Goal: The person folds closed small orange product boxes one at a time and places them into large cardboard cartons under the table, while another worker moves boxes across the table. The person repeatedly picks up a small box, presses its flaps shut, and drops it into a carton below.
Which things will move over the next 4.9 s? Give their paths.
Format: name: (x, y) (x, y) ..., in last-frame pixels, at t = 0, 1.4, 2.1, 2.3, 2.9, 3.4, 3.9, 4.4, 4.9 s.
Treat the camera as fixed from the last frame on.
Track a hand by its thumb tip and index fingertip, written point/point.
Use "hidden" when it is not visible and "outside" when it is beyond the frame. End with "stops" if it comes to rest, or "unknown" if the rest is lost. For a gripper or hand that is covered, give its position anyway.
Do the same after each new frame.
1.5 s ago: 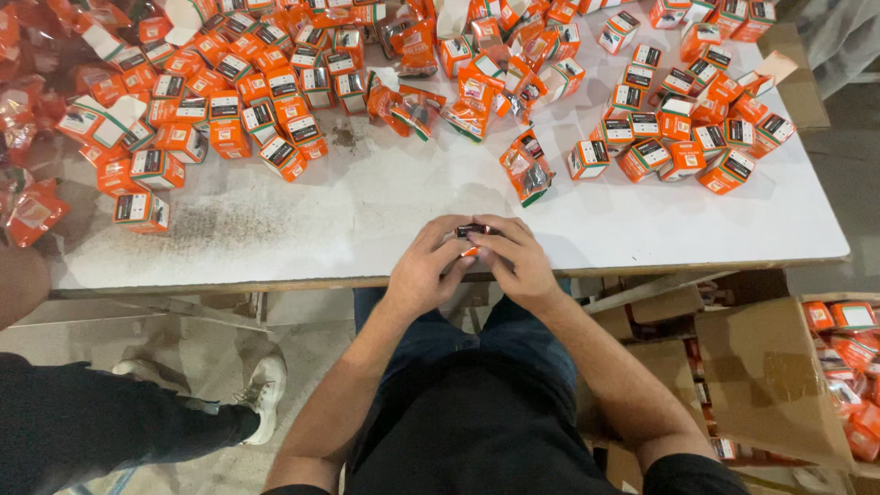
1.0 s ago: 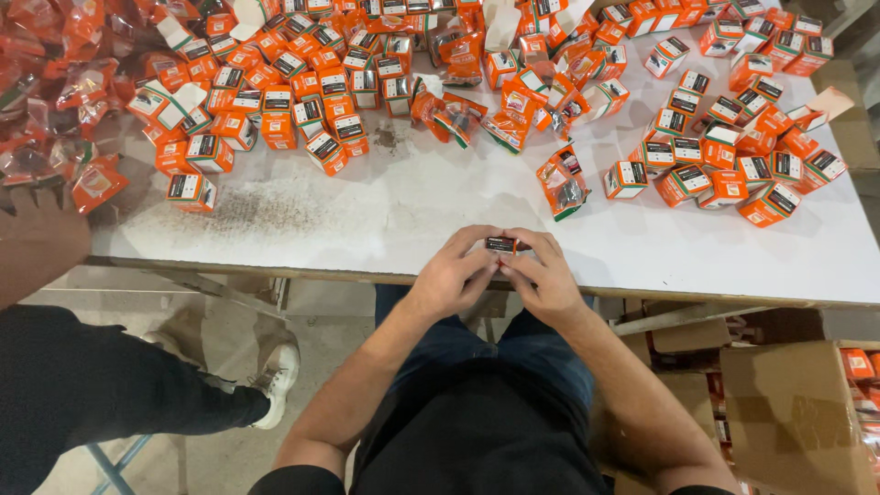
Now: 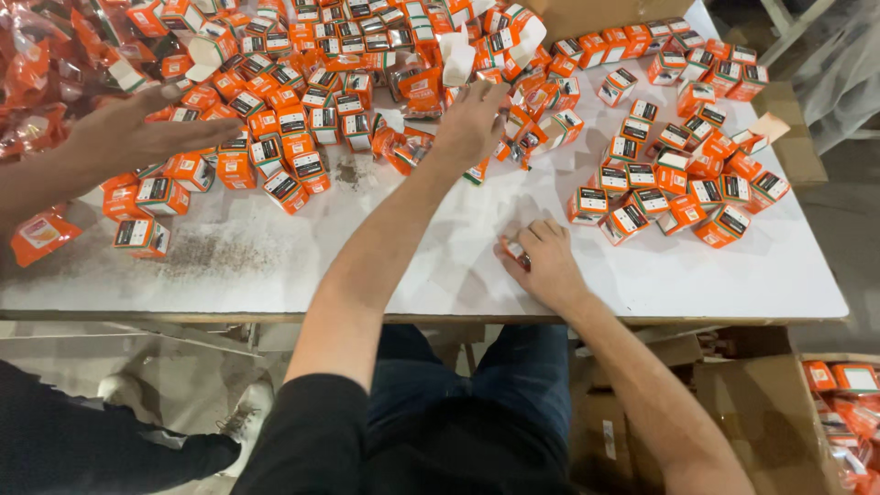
orange plastic parts pouch: (516, 250) (506, 270) (502, 288) (486, 263) (466, 273) (465, 272) (471, 268) hidden hidden
small orange product box: (491, 107) (471, 263) (472, 262) (468, 262) (468, 261) (471, 263) (473, 264) (473, 275) (472, 275)
left hand: (510, 109)/(517, 73) (443, 285)/(455, 264) (462, 292)/(463, 248) (462, 292)/(458, 241) (463, 297)/(460, 256) (464, 299)/(460, 262) (463, 294)/(464, 274) (462, 294)/(454, 268) (466, 295)/(456, 265)
right hand: (501, 255)/(516, 244) (493, 262)/(498, 257) (497, 304)/(511, 257) (486, 292)/(498, 259) (476, 285)/(471, 260) (470, 293)/(470, 267) (482, 292)/(486, 257) (473, 298)/(472, 272) (473, 290)/(472, 273)

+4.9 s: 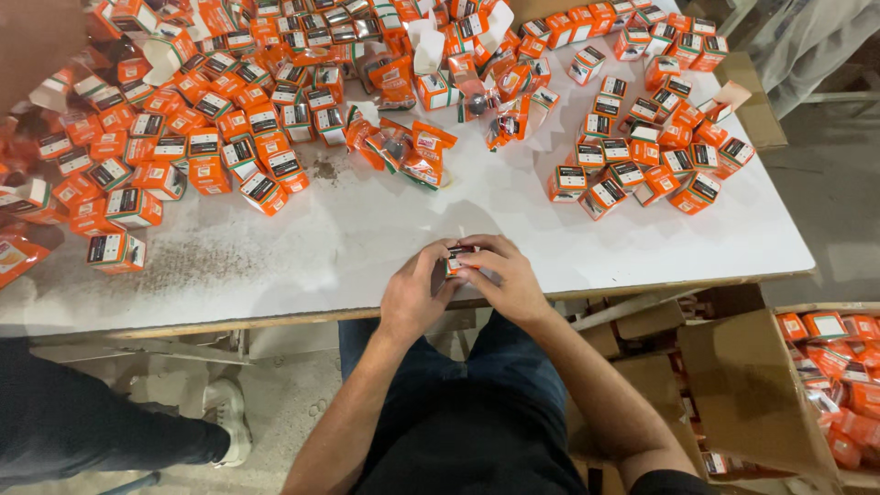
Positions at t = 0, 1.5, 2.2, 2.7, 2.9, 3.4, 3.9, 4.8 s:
small orange product box: (461, 261) (465, 255) (569, 183) stops
orange plastic parts pouch: (426, 154) (426, 154) (444, 144) (494, 254) (512, 255) (555, 257) (482, 246) (464, 249)
small orange product box: (540, 106) (540, 106) (540, 106) (547, 84) (550, 93) (549, 128) (453, 245) (452, 253)
left hand: (457, 281)/(445, 252) (452, 278)/(453, 265) (466, 176)/(467, 157) (572, 102)/(564, 78) (564, 111)/(556, 91) (531, 153)/(551, 150) (429, 268)/(438, 250) (453, 278)/(447, 233)
right hand: (464, 275)/(461, 259) (475, 272)/(479, 259) (410, 143)/(412, 103) (493, 269)/(490, 249) (500, 268)/(491, 249) (547, 237)/(542, 234) (474, 236)/(475, 226) (467, 271)/(458, 253)

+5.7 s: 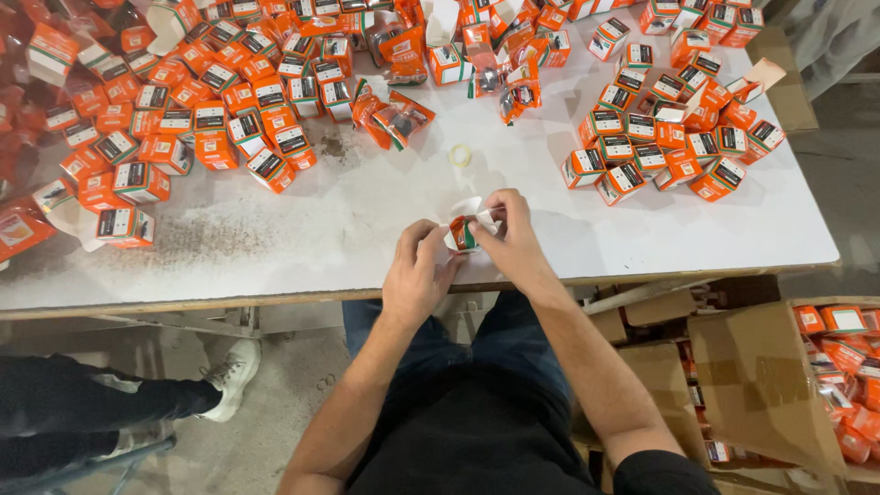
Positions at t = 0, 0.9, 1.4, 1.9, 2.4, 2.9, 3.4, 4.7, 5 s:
small orange product box: (465, 231) (468, 230) (465, 239) (459, 237) (468, 238) (566, 166) stops
orange plastic parts pouch: (401, 120) (401, 120) (401, 120) (401, 120) (401, 120) (401, 120) (409, 205) (492, 239) (487, 229)
small orange product box: (447, 63) (447, 63) (447, 63) (447, 63) (447, 63) (447, 63) (447, 63) (458, 252) (465, 246)
left hand: (460, 256)/(447, 226) (456, 261)/(461, 240) (457, 259)/(442, 236) (451, 257)/(449, 250) (454, 267)/(455, 260) (424, 260)/(417, 241) (445, 100)/(441, 69) (452, 266)/(446, 256) (467, 278)/(437, 267)
right hand: (473, 226)/(488, 206) (476, 235)/(484, 206) (468, 253)/(460, 227) (466, 258)/(452, 235) (476, 266)/(459, 239) (479, 143)/(487, 109) (397, 216)/(407, 176) (467, 243)/(476, 221) (469, 230)/(481, 214)

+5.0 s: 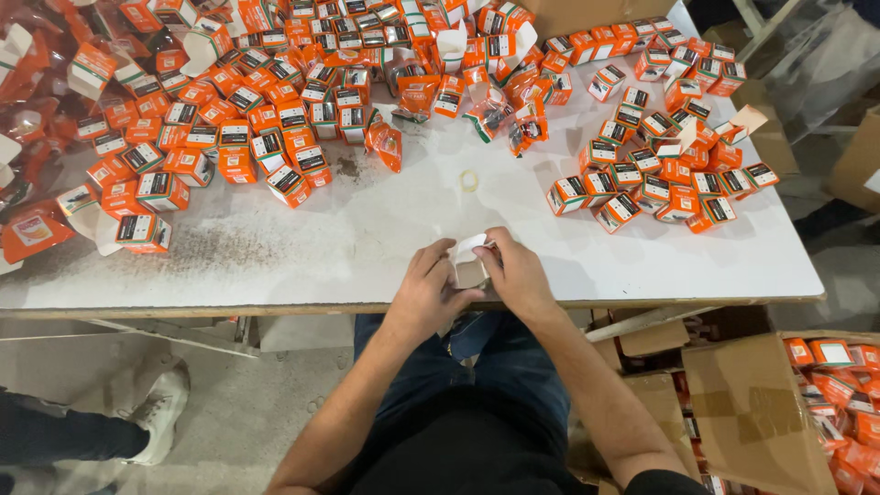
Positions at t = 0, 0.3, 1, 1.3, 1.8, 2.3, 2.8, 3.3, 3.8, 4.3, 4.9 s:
orange plastic parts pouch: (492, 250) (524, 258) (473, 266) (468, 261) (480, 268) hidden hidden hidden hidden hidden hidden
small orange product box: (469, 267) (467, 267) (466, 270) (466, 258) (479, 264) (475, 261) (473, 269) (473, 270) (473, 270) (545, 196) (543, 200)
orange plastic parts pouch: (384, 143) (384, 143) (384, 143) (384, 143) (384, 143) (384, 143) (384, 143) (384, 143) (384, 143) (397, 150) (443, 257)
left hand: (474, 294)/(446, 282) (470, 291)/(460, 253) (472, 292)/(462, 249) (467, 291)/(461, 258) (468, 287)/(471, 266) (465, 287)/(469, 268) (467, 284)/(455, 268) (464, 285)/(454, 253) (466, 289)/(469, 285) (413, 141)/(410, 109) (446, 98)/(460, 66)
right hand: (476, 249)/(487, 234) (507, 281)/(512, 245) (477, 269)/(473, 252) (465, 283)/(470, 260) (471, 284)/(482, 257) (480, 282)/(482, 259) (480, 285)/(472, 258) (476, 286)/(471, 264) (486, 291)/(472, 270) (507, 227)/(510, 199) (441, 261)/(435, 241)

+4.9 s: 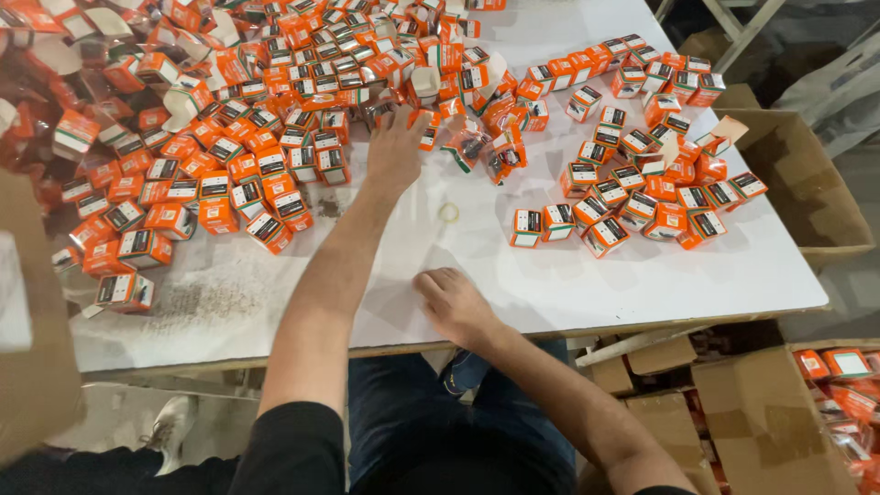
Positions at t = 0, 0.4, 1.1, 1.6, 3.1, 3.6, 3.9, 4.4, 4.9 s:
orange plastic parts pouch: (430, 292) (485, 276) (467, 276) (508, 310) (454, 292) (456, 288) hidden hidden hidden
small orange product box: (424, 128) (425, 204) (448, 295) (452, 291) (455, 286) (455, 286) (454, 284) (459, 289) (458, 293)
left hand: (418, 136)/(428, 106) (431, 200)/(429, 193) (455, 321)/(433, 299) (458, 320)/(449, 274) (445, 316)/(448, 294) (447, 314)/(448, 290) (450, 312)/(446, 286) (453, 316)/(452, 285) (449, 314)/(442, 294)
right hand: (425, 299)/(416, 280) (466, 264)/(471, 241) (464, 280)/(465, 265) (491, 325)/(511, 288) (455, 314)/(460, 278) (460, 301)/(464, 269) (468, 298)/(458, 280) (464, 286)/(459, 272) (471, 294)/(447, 280)

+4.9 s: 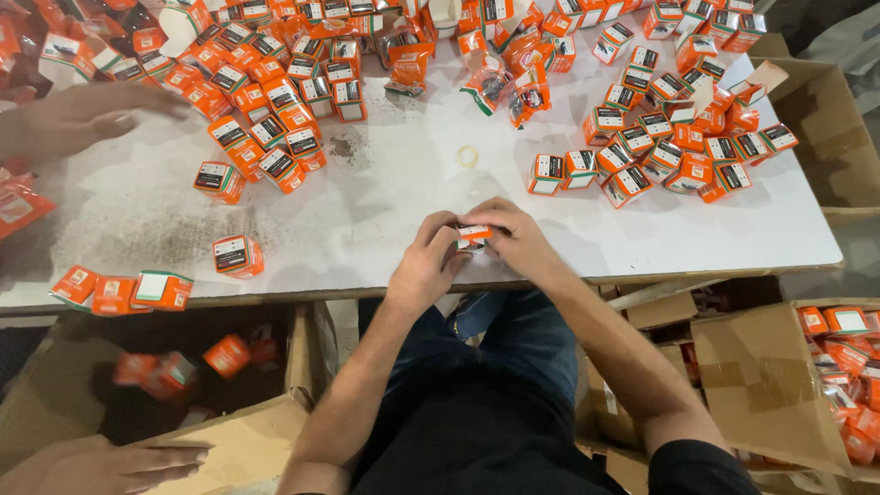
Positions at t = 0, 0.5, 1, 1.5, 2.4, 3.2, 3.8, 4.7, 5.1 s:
small orange product box: (474, 238) (465, 236) (476, 221) (515, 188) (579, 134) stops
orange plastic parts pouch: (528, 98) (528, 98) (528, 98) (528, 89) (515, 211) (524, 223) (509, 238) (498, 245) (496, 221)
small orange product box: (443, 15) (443, 15) (443, 15) (443, 15) (446, 14) (479, 170) (478, 216) (481, 221) (480, 224)
left hand: (466, 259)/(460, 238) (462, 253)/(452, 226) (463, 248)/(461, 225) (474, 43)/(466, 26) (472, 58)/(487, 25) (487, 210)/(479, 172) (471, 213)/(462, 208) (485, 248)/(474, 204) (488, 245)/(474, 199)
right hand: (488, 240)/(464, 225) (471, 247)/(462, 223) (487, 239)/(477, 215) (522, 123)/(531, 87) (509, 202)/(498, 180) (503, 200)/(501, 173) (491, 228)/(498, 222) (507, 256)/(514, 216) (492, 241)/(502, 211)

